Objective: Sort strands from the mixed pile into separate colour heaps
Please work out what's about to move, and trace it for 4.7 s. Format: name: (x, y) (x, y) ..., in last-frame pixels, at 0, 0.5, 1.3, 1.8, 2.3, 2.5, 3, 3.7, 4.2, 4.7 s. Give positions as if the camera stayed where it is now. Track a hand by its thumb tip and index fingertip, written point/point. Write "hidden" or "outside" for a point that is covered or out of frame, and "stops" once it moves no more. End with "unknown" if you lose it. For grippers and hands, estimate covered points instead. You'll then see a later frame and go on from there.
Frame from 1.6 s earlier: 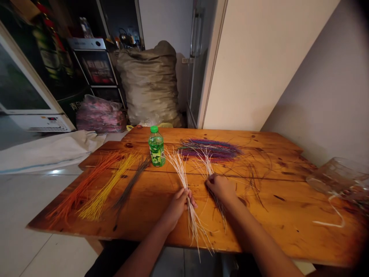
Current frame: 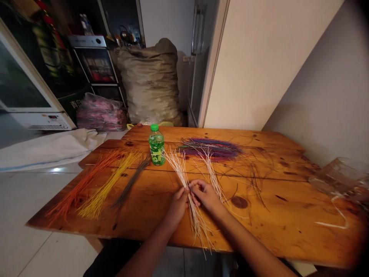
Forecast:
bundle of white strands: (189, 195) (188, 194) (183, 194) (183, 194) (184, 194) (187, 195) (189, 195) (184, 196) (180, 196) (173, 198)
single white strand: hidden hidden hidden hidden (204, 189) (195, 190) hidden hidden hidden hidden
left hand: (192, 186)/(194, 190) (190, 187)/(191, 194) (187, 185)/(186, 193) (187, 185)/(186, 193) (193, 187)/(189, 194) (196, 189)/(195, 197) (196, 190)/(196, 195) unknown
right hand: (189, 184)/(191, 189) (191, 183)/(192, 185) (209, 181)/(211, 183) (211, 184)/(214, 187) (203, 184)/(203, 186) (195, 187)/(196, 188) (192, 186)/(194, 189) (177, 179)/(182, 164) (190, 187)/(189, 178) (174, 201)/(166, 189)

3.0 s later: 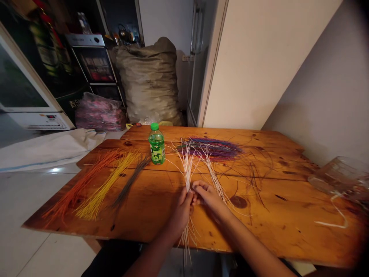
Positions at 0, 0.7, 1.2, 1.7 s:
bundle of white strands: (188, 195) (183, 196) (179, 196) (172, 198)
right hand: (191, 186)/(193, 189) (176, 179)/(181, 164) (189, 187)/(188, 178) (173, 201)/(165, 189)

